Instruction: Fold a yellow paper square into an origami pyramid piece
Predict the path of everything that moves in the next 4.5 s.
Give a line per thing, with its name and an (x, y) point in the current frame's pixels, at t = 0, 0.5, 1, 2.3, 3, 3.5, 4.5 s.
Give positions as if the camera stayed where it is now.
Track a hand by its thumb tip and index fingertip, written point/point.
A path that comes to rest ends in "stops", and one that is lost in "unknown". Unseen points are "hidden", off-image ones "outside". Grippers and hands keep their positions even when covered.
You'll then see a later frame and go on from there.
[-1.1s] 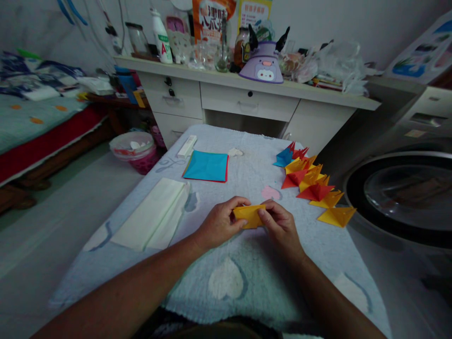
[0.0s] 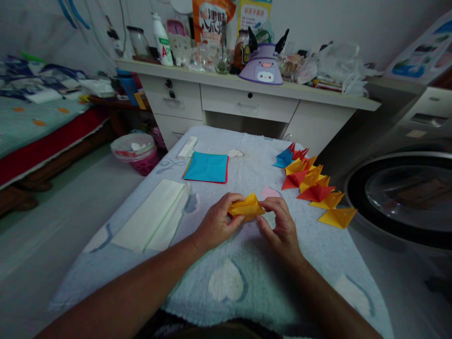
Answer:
yellow folded origami paper: (246, 208) (248, 209) (247, 208) (247, 210) (240, 198) stops
left hand: (240, 216)/(244, 201) (240, 216)/(244, 208) (244, 219)/(247, 216) (241, 220)/(249, 219) (240, 210)/(240, 206) (241, 211)/(238, 208) (241, 213)/(244, 210)
right hand: (260, 217)/(259, 206) (258, 217)/(258, 212) (257, 218)/(254, 216) (255, 223)/(252, 216) (264, 216)/(261, 206) (262, 218)/(258, 203) (256, 224)/(250, 204)

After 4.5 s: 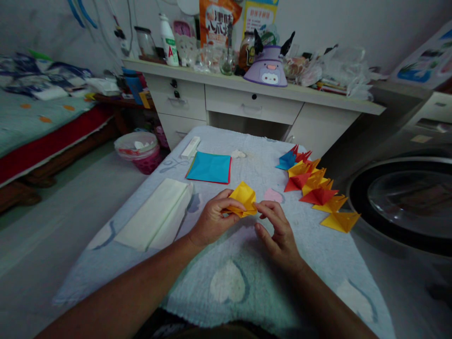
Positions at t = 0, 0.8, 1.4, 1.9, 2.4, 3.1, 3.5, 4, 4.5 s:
yellow folded origami paper: (243, 201) (243, 203) (244, 205) (245, 206) (245, 208) (246, 207) (250, 214) (251, 219) (251, 215)
left hand: (243, 214)/(247, 211) (245, 217)/(247, 212) (248, 219)/(249, 211) (249, 219)/(249, 217) (248, 218)/(247, 217) (256, 221)/(256, 217) (256, 228)/(260, 223) (254, 233)/(257, 231) (254, 228)/(258, 228)
right hand: (259, 226)/(254, 205) (256, 228)/(249, 212) (257, 223)/(248, 216) (256, 222)/(254, 223) (254, 221)/(254, 217) (257, 218)/(255, 218) (256, 218)/(255, 219) (258, 217)/(258, 219) (251, 222)/(248, 215)

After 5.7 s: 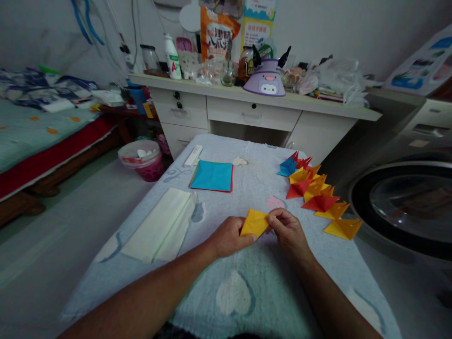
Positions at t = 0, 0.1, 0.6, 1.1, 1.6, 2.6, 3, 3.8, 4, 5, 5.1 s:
yellow folded origami paper: (255, 223) (255, 223) (255, 220) (255, 217) (258, 225) (255, 210) (255, 211) (250, 204) (247, 203) (247, 206) (247, 207)
left hand: (256, 238)/(261, 234) (257, 235)/(261, 233) (256, 232)/(258, 232) (256, 225)/(257, 225) (254, 222)/(260, 221) (247, 218)/(245, 203) (246, 221)/(247, 211) (243, 213)/(246, 207) (243, 211)/(245, 204) (241, 215)/(246, 204) (241, 215)/(246, 204)
right hand: (268, 217)/(268, 221) (268, 217)/(268, 220) (263, 220)/(264, 223) (268, 216)/(268, 217) (271, 218)/(269, 217) (263, 218)/(263, 215) (263, 218)/(263, 216) (264, 218)/(268, 207) (262, 221)/(262, 208) (259, 226)/(258, 208) (260, 226)/(257, 209)

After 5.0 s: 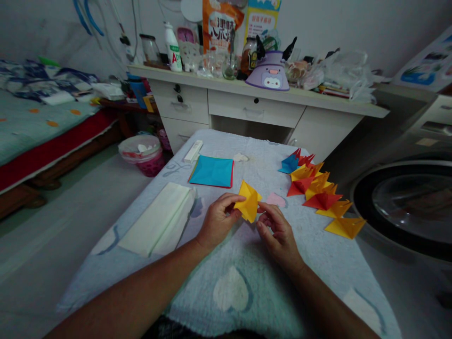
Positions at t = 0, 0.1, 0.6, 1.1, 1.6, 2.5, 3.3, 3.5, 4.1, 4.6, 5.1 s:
yellow folded origami paper: (247, 202) (247, 203) (249, 204) (252, 204) (253, 208) (253, 221) (256, 230) (256, 228) (256, 217) (257, 212) (258, 214)
left hand: (241, 211)/(246, 200) (240, 211)/(246, 200) (242, 213)/(247, 201) (245, 216)/(248, 203) (250, 221)/(248, 196) (252, 228)/(252, 229) (253, 237)/(251, 238) (253, 234)/(250, 235) (249, 221)/(249, 217) (246, 219)/(248, 217) (243, 219)/(246, 220)
right hand: (259, 223)/(258, 204) (259, 223)/(258, 205) (258, 224)/(255, 208) (260, 222)/(254, 215) (261, 220)/(260, 218) (258, 222)/(259, 218) (265, 216)/(263, 223) (270, 213)/(264, 218) (260, 220)/(260, 220) (262, 220)/(267, 206) (264, 221)/(267, 215)

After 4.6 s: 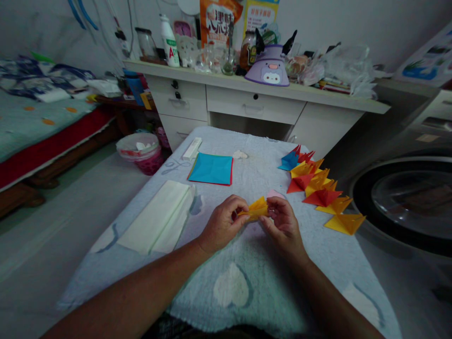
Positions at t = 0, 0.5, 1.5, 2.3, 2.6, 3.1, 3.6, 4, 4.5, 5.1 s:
yellow folded origami paper: (256, 209) (258, 211) (249, 199) (245, 197) (245, 199) (244, 199) (244, 199) (246, 199) (246, 203) (249, 205)
left hand: (246, 216)/(248, 214) (243, 216)/(245, 217) (246, 210)/(249, 208) (245, 206)/(245, 204) (246, 206)/(245, 202) (244, 205)/(243, 200) (245, 205)/(244, 200) (245, 207)/(245, 203) (248, 215)/(248, 211) (249, 217)/(250, 209)
right hand: (262, 217)/(267, 203) (263, 218)/(266, 212) (265, 216)/(268, 204) (264, 220)/(260, 202) (263, 220)/(259, 201) (262, 222)/(258, 201) (262, 222)/(259, 201) (260, 224)/(257, 202) (258, 225)/(253, 206) (259, 224)/(253, 215)

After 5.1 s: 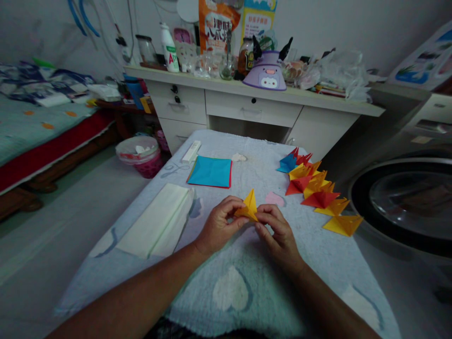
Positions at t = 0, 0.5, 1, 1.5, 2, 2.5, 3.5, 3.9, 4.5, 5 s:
yellow folded origami paper: (248, 207) (248, 210) (249, 212) (254, 223) (256, 225) (245, 212) (251, 224) stops
left hand: (248, 220)/(249, 212) (250, 221)/(249, 221) (254, 223)/(251, 221) (257, 232)/(250, 235) (256, 231)/(252, 233) (244, 206)/(240, 209) (246, 213)/(245, 211) (247, 216)/(247, 215) (243, 215)/(247, 213) (242, 214)/(247, 213)
right hand: (258, 226)/(252, 217) (256, 223)/(258, 213) (255, 222)/(256, 227) (256, 222)/(254, 224) (268, 213)/(265, 221) (253, 225)/(257, 230) (258, 217)/(260, 219) (258, 216)/(262, 217) (260, 218)/(256, 215) (261, 220)/(255, 213)

